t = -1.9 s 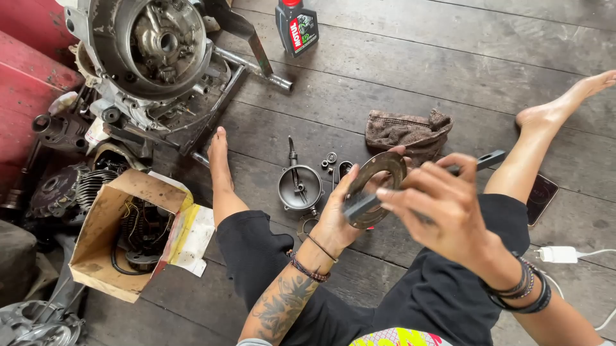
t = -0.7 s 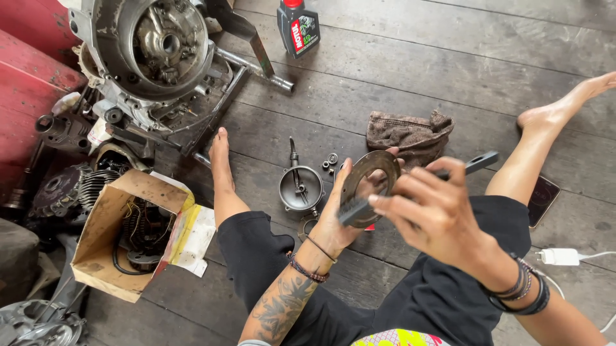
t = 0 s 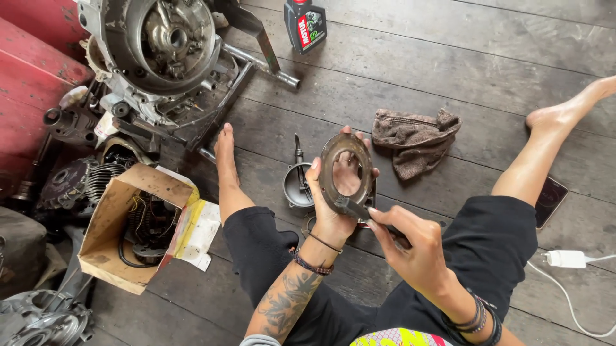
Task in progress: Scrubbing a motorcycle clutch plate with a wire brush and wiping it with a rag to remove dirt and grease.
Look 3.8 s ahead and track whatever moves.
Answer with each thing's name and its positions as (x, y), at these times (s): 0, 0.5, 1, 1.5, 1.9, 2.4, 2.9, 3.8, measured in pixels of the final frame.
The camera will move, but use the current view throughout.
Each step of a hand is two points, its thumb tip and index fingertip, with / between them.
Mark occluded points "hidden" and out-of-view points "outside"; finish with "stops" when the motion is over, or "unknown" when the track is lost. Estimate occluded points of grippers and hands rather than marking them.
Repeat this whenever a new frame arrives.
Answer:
round metal clutch plate ring: (346, 173) (354, 175) (348, 172) (354, 176) (354, 176) (350, 173) (356, 174) (360, 177)
dark-handled wire brush: (393, 229) (393, 224) (394, 234) (394, 226) (395, 226) (394, 235) (391, 197) (405, 206)
left hand: (316, 157)/(346, 128) (329, 157)/(357, 131) (321, 155)/(348, 131) (330, 157)/(356, 131) (328, 157)/(355, 131) (318, 155)/(351, 128) (312, 152)/(364, 126) (330, 146)/(373, 133)
right hand: (373, 227)/(372, 216) (370, 218)/(369, 211) (371, 227)/(370, 218) (370, 214)/(369, 206) (370, 215)/(369, 205) (370, 222)/(368, 218) (369, 186)/(368, 180) (376, 188)/(372, 186)

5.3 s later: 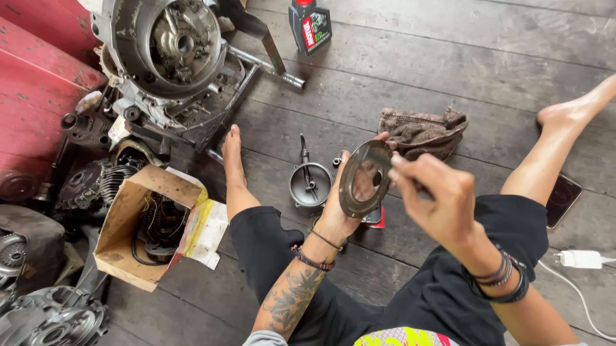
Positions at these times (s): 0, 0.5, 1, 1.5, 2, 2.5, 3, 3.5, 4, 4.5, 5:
dark-handled wire brush: (420, 185) (421, 186) (420, 187) (412, 195) (414, 191) (408, 195) (407, 195) (455, 118) (445, 134) (451, 147) (453, 143)
left hand: (342, 148)/(383, 134) (345, 151)/(387, 137) (346, 151)/(386, 138) (343, 149)/(384, 136) (345, 149)/(385, 135) (343, 147)/(382, 135) (340, 149)/(380, 136) (357, 151)/(391, 150) (361, 154)/(391, 147) stops
right hand: (393, 171)/(392, 167) (396, 170)/(394, 172) (395, 170)/(393, 170) (391, 182)/(386, 182) (394, 179)/(389, 177) (389, 188)/(386, 190) (388, 188)/(385, 191) (407, 136)/(410, 143) (391, 152)/(408, 166) (401, 158)/(398, 162) (399, 160)/(403, 163)

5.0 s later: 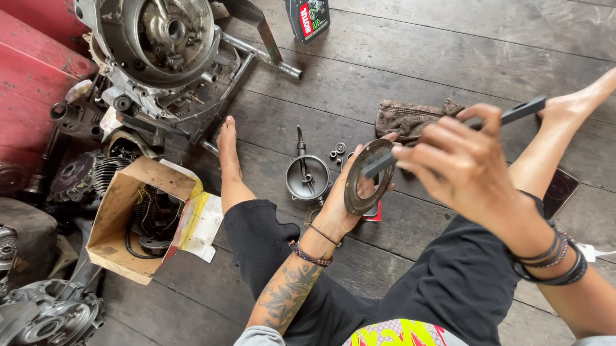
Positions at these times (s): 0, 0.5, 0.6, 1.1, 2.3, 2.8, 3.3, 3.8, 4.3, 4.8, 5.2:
round metal clutch plate ring: (370, 177) (370, 177) (369, 178) (370, 178) (338, 162) (348, 165) (344, 166) (343, 165) (337, 165) (334, 158) (333, 148)
dark-handled wire brush: (454, 134) (459, 129) (438, 150) (442, 147) (448, 198) (410, 202) (421, 205) (435, 201) (421, 206) (432, 193) (458, 160)
left hand: (362, 146)/(391, 135) (360, 146)/(389, 136) (360, 147)/(391, 136) (359, 146)/(391, 135) (294, 150)/(346, 111) (313, 149)/(356, 117) (304, 149)/(347, 120) (303, 149)/(345, 118) (298, 159)/(338, 115) (289, 151)/(324, 105) (281, 150)/(335, 87)
right hand: (398, 152)/(401, 155) (402, 153)/(404, 153) (395, 171)/(393, 164) (392, 166)/(394, 162) (407, 190)/(407, 186) (381, 206)/(380, 200) (387, 209)/(385, 201) (401, 202)/(400, 197) (387, 207)/(389, 205) (409, 187)/(412, 172) (446, 176)/(432, 158)

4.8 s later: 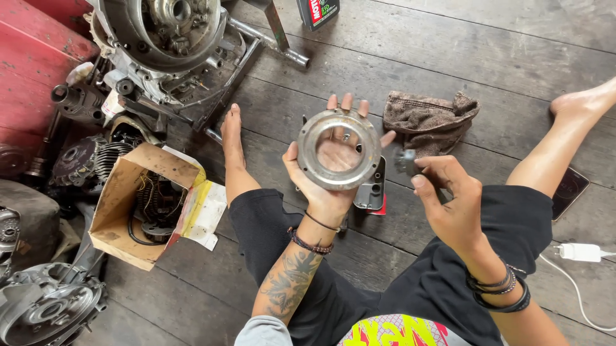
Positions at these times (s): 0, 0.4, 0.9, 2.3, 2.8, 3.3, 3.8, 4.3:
round metal clutch plate ring: (339, 150) (340, 139) (361, 142) (358, 143) (355, 135) (351, 153) (350, 160) (341, 161)
dark-handled wire brush: (439, 187) (468, 154) (543, 132) (513, 94) (537, 111) (488, 118) (475, 129) (476, 131)
left hand: (294, 142)/(330, 95) (287, 140)/(343, 75) (301, 145)/(352, 68) (299, 168)/(334, 73) (299, 159)/(334, 67) (305, 173)/(324, 91) (305, 176)/(317, 107) (294, 183)/(305, 110)
right hand: (415, 181)/(419, 165) (455, 170)/(441, 152) (466, 176)/(481, 154) (411, 146)/(439, 129) (419, 161)/(448, 143) (397, 173)/(421, 157) (393, 184)/(417, 166) (397, 191)/(421, 169)

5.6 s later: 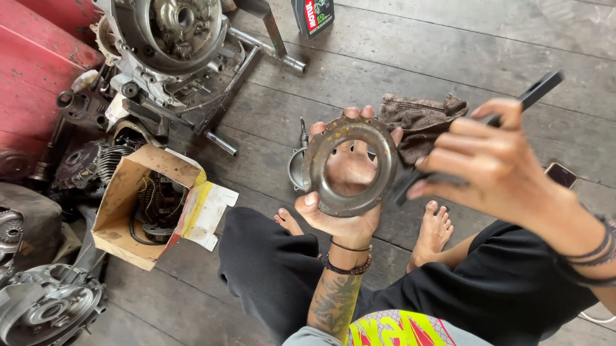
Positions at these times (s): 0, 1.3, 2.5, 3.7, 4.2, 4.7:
round metal clutch plate ring: (351, 166) (353, 169) (353, 160) (391, 172) (399, 170) (401, 173)
dark-handled wire brush: (478, 134) (459, 134) (475, 139) (477, 143) (498, 106) (503, 111)
left hand: (312, 195)/(321, 126) (314, 190)/(331, 131) (304, 176)/(317, 116) (345, 180)/(391, 118) (362, 167)/(403, 116) (370, 172)/(412, 122)
right hand: (405, 188)/(425, 170) (395, 183)/(414, 164) (446, 143)/(447, 128) (426, 153)/(434, 142) (421, 137)/(432, 128) (411, 152)/(441, 135)

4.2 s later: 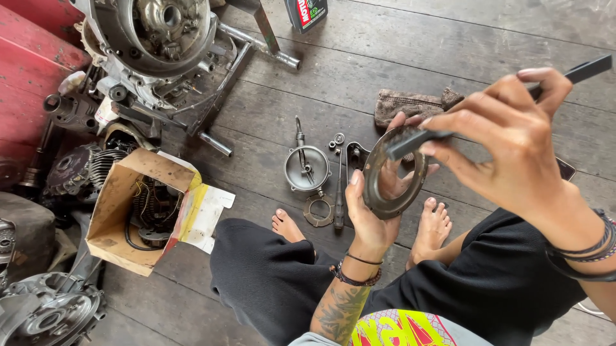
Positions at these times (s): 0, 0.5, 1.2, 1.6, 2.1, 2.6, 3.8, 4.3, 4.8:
dark-handled wire brush: (499, 106) (504, 111) (490, 123) (506, 111) (509, 108) (508, 106) (490, 126) (502, 122) (482, 128)
left hand: (358, 171)/(399, 116) (366, 176)/(409, 122) (368, 182)/(410, 123) (366, 184)/(404, 126) (369, 187)/(406, 127) (371, 188)/(407, 126) (353, 183)/(397, 121) (355, 185)/(398, 124) (361, 190)/(409, 126)
right hand: (419, 138)/(430, 129) (408, 154)/(439, 136) (402, 172)/(426, 150) (408, 149)/(442, 130) (417, 141)/(446, 123) (418, 148)/(442, 127) (397, 176)/(419, 151) (403, 164)/(428, 138) (411, 180)/(429, 152)

